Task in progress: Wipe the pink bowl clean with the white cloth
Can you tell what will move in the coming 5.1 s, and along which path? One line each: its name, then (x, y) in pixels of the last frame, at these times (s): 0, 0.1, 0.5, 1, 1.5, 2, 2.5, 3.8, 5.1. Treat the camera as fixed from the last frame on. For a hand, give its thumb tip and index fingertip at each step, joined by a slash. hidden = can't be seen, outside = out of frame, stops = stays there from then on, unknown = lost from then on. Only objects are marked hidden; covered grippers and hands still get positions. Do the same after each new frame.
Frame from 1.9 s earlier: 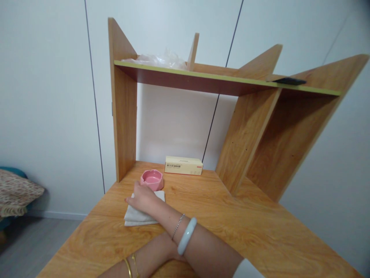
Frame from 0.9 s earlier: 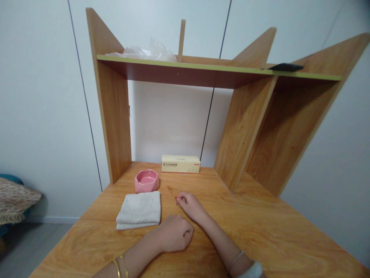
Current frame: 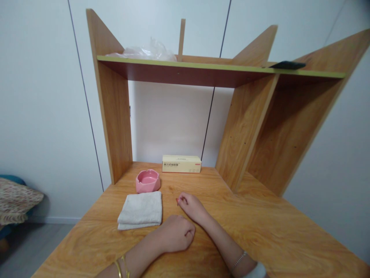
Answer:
pink faceted bowl: (148, 181) (148, 181) (148, 181) (148, 181) (148, 181) (148, 181) (148, 181) (158, 180) (178, 191)
white cloth: (141, 210) (141, 210) (141, 210) (141, 210) (141, 210) (141, 210) (141, 210) (204, 191) (194, 196)
left hand: (188, 232)/(189, 244) (188, 232)/(188, 244) (188, 232)/(188, 243) (188, 232)/(189, 243) (188, 231)/(189, 244) (187, 233)/(189, 244) (158, 185)/(161, 192) (152, 181)/(148, 176) (184, 202)/(175, 183)
right hand: (178, 201)/(178, 205) (178, 201)/(178, 205) (178, 201)/(178, 205) (179, 201)/(178, 205) (178, 201)/(178, 205) (179, 200)/(178, 206) (157, 208)/(159, 210) (203, 181)/(202, 182) (191, 190)/(193, 182)

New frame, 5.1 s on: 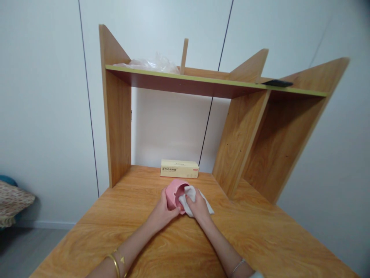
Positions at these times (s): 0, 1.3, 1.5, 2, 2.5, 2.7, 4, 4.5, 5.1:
left hand: (181, 207)/(173, 187) (177, 211)/(174, 183) (181, 208)/(168, 181) (176, 209)/(173, 182) (181, 206)/(171, 181) (177, 206)/(171, 181) (178, 203)/(167, 179) (176, 206)/(172, 183) (180, 205)/(170, 183)
right hand: (188, 195)/(190, 187) (190, 195)/(196, 180) (191, 196)/(195, 182) (189, 195)/(194, 179) (190, 193)/(193, 182) stops

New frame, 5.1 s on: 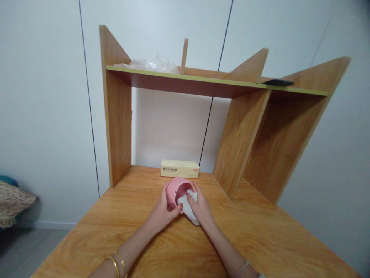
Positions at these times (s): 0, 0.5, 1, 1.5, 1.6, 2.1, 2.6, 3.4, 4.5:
pink faceted bowl: (180, 194) (167, 192) (165, 189) (195, 185) (205, 189) (211, 193) stops
white cloth: (188, 207) (192, 209) (184, 226) (184, 226) (184, 226) (184, 226) (189, 218) hidden (224, 224)
left hand: (181, 205)/(171, 183) (163, 189)/(159, 189) (160, 187)/(159, 191) (169, 194)/(171, 194) (169, 198)/(172, 199) (169, 204)/(173, 210) (171, 205)/(176, 212) (172, 207)/(179, 210) (172, 205)/(176, 208)
right hand: (190, 194)/(193, 182) (193, 197)/(195, 185) (173, 191)/(178, 190) (205, 184)/(202, 186) (214, 186)/(212, 189) (207, 203)/(202, 201) (202, 216)/(199, 212) unknown

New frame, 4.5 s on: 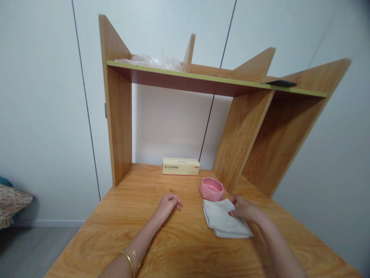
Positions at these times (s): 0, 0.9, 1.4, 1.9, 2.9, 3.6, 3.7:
left hand: (176, 203)/(180, 206) (176, 205)/(178, 199) (178, 203)/(181, 203) (179, 207)/(183, 208) (179, 208)/(185, 212) stops
right hand: (232, 213)/(231, 205) (182, 197)/(188, 213) (183, 195)/(189, 211) (184, 193)/(186, 207) (187, 197)/(185, 190) stops

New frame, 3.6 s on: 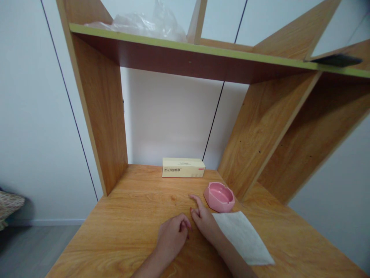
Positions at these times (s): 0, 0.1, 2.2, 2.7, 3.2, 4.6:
white cloth: (242, 237) (242, 237) (242, 233) (154, 231) (136, 235) (136, 235)
left hand: (183, 226)/(190, 231) (183, 226)/(191, 231) outside unknown
right hand: (193, 210)/(189, 198) (192, 210)/(188, 199) (225, 234)/(216, 218) (139, 237)/(136, 224) (158, 208)/(160, 212) (179, 211)/(182, 223)

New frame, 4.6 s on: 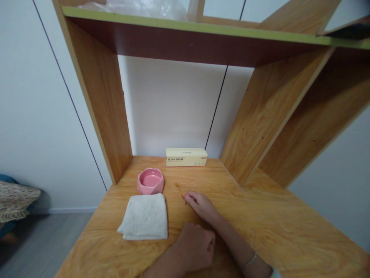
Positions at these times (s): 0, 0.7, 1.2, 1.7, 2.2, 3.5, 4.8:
right hand: (184, 196)/(187, 206) (183, 197)/(186, 206) (182, 197)/(186, 206) (182, 197)/(187, 207) (182, 197)/(187, 206) (195, 182)/(192, 192) (197, 181)/(193, 190)

